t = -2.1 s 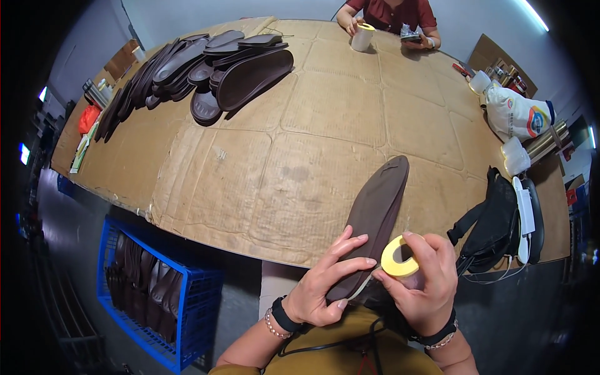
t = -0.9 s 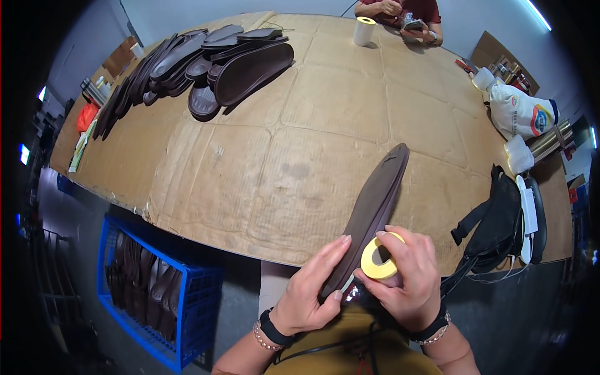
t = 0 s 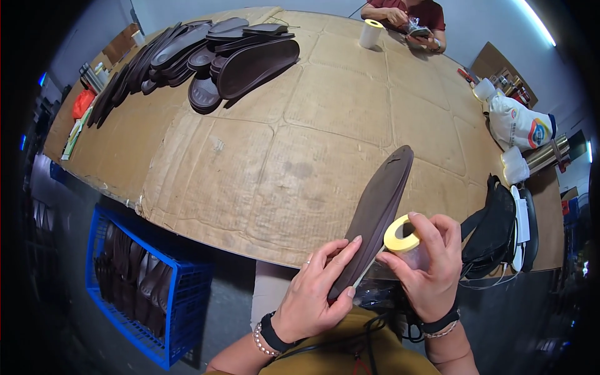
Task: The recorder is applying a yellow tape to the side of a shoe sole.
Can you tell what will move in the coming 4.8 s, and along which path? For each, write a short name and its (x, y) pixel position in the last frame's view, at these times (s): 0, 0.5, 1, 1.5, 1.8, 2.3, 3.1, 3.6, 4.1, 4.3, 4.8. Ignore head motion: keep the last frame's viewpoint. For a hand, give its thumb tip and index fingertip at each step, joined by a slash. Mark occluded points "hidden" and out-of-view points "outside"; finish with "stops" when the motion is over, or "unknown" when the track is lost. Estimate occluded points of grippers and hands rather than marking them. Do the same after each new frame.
roll of yellow tape with clear film: (406, 239) (405, 242) (401, 242) (398, 245) (409, 242) (413, 226) (410, 230) (414, 230) (421, 208) stops
left hand: (349, 291)/(356, 237) (349, 292)/(358, 239) (350, 290)/(347, 229) (359, 266)/(351, 216) (358, 266)/(351, 218) (361, 269)/(351, 218) (367, 262)/(347, 215) (369, 247)/(351, 200) stops
right hand: (381, 257)/(412, 214) (380, 256)/(407, 220) (380, 258)/(401, 223) (377, 260)/(397, 215) (391, 265)/(405, 216) (393, 243)/(416, 201) (388, 243)/(408, 209) (396, 251)/(414, 205) (401, 222)/(424, 187) stops

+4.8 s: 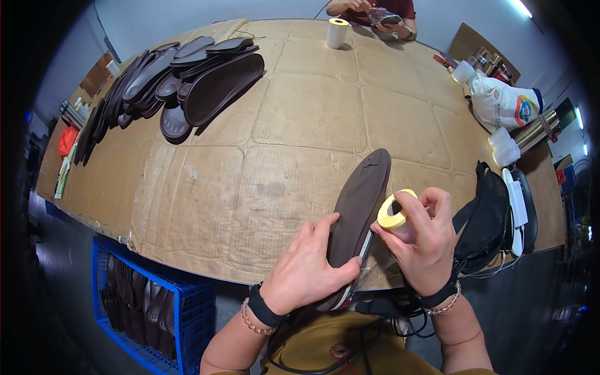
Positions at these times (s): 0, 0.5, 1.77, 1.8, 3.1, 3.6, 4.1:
dark brown shoe sole: (352, 227) (353, 227) (347, 248) (347, 248) (348, 254) (342, 255) (342, 251)
roll of yellow tape with clear film: (400, 215) (400, 213) (391, 230) (391, 229) (395, 237) (391, 230) (401, 228)
left hand: (355, 261)/(329, 215) (356, 261)/(330, 216) (347, 285)/(329, 235) (346, 284)/(329, 234) (357, 261)/(379, 187) (354, 252)/(377, 180) (354, 252)/(370, 174)
right hand: (379, 229)/(398, 195) (378, 227)/(398, 193) (370, 242)/(372, 196) (369, 242)/(373, 196) (378, 260)/(382, 190) (373, 259)/(375, 194) (382, 255)/(394, 191)

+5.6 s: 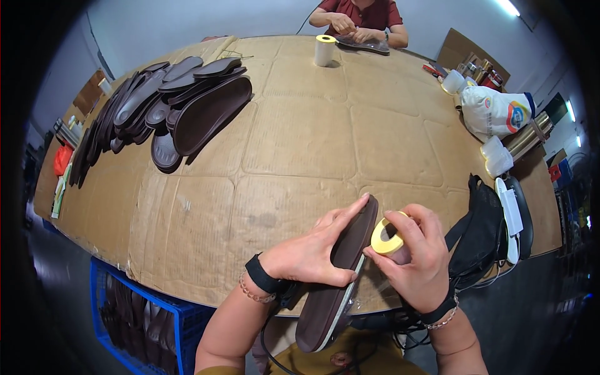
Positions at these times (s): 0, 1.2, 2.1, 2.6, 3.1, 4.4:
dark brown shoe sole: (337, 276) (336, 275) (337, 276) (334, 282) (335, 284) (334, 289)
roll of yellow tape with clear film: (393, 238) (398, 218) (393, 219) (392, 223) (401, 214) (389, 216)
left hand: (350, 279)/(359, 197) (352, 264)/(359, 198) (356, 265)/(360, 195) (356, 251)/(367, 198) (360, 255)/(369, 201) (355, 247)/(363, 207)
right hand: (372, 252)/(389, 214) (376, 239)/(397, 185) (372, 234)/(394, 188) (377, 239)/(392, 193) (382, 228)/(402, 188) (373, 232)/(387, 190)

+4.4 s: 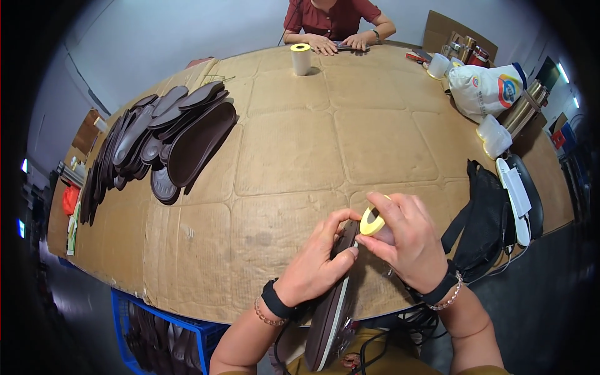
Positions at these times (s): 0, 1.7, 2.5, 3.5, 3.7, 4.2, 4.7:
dark brown shoe sole: (333, 297) (325, 329) (324, 335) (324, 325) (317, 321) stops
roll of yellow tape with clear film: (378, 221) (387, 275) (377, 274) (406, 294) (399, 301) (392, 313) (415, 304)
left hand: (349, 255)/(354, 214) (351, 327)/(345, 260) (346, 339)/(336, 287) (344, 339)/(359, 293) (352, 345)/(336, 289) (346, 351)/(335, 273) (347, 358)/(337, 280)
right hand: (364, 239)/(371, 196) (356, 303)/(391, 226) (353, 302)/(373, 238) (351, 321)/(432, 247) (350, 337)/(412, 263) (359, 345)/(394, 260) (364, 331)/(431, 254)

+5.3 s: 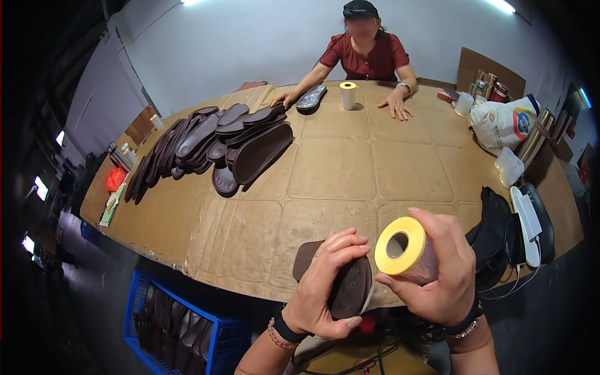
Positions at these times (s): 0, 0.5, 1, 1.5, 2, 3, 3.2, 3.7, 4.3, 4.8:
dark brown shoe sole: (342, 281) (343, 281) (342, 283) (333, 296) (329, 301) (324, 311) (323, 311) (321, 310) (331, 288) (329, 290)
roll of yellow tape with clear film: (407, 250) (406, 254) (403, 257) (387, 277) (392, 276) (382, 288) (382, 284) (377, 282) (387, 290) (377, 296)
left hand: (362, 320)/(364, 247) (362, 321)/(366, 250) (364, 327)/(366, 252) (364, 331)/(354, 271) (360, 335)/(350, 276) (352, 351)/(345, 288) (352, 354)/(344, 290) (350, 352)/(339, 289) (355, 355)/(351, 311) (355, 354)/(340, 299)
right hand: (378, 275)/(412, 211) (378, 279)/(411, 214) (376, 282)/(408, 219) (366, 301)/(391, 240) (367, 297)/(398, 239) (365, 314)/(378, 260) (362, 310)/(381, 259) (357, 305)/(378, 258) (370, 313)/(385, 264) (361, 322)/(355, 268)

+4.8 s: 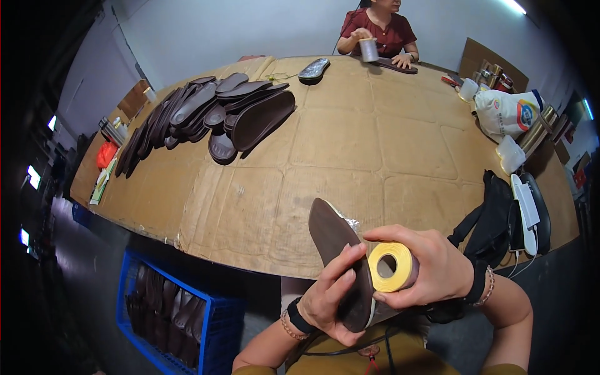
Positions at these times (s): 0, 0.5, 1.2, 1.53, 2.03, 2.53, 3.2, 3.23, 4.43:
dark brown shoe sole: (341, 261) (335, 245) (334, 237) (333, 236) (333, 235) (331, 232) (327, 228) stops
roll of yellow tape with clear film: (393, 267) (376, 277) (380, 264) (377, 259) (376, 259) (370, 258) (371, 242) (371, 241) (359, 240)
left hand: (366, 332)/(356, 270) (354, 311)/(354, 258) (350, 299)/(353, 253) (351, 299)/(351, 253) (352, 298)/(351, 253) (346, 291)/(334, 238) (344, 289)/(341, 235) (344, 288)/(341, 235) (344, 272)/(338, 232)
right hand: (375, 297)/(370, 236) (360, 298)/(359, 253) (367, 283)/(374, 236) (368, 274)/(373, 232) (369, 274)/(372, 231) (360, 276)/(363, 228) (358, 264)/(363, 211) (358, 262)/(363, 210) (353, 266)/(352, 207)

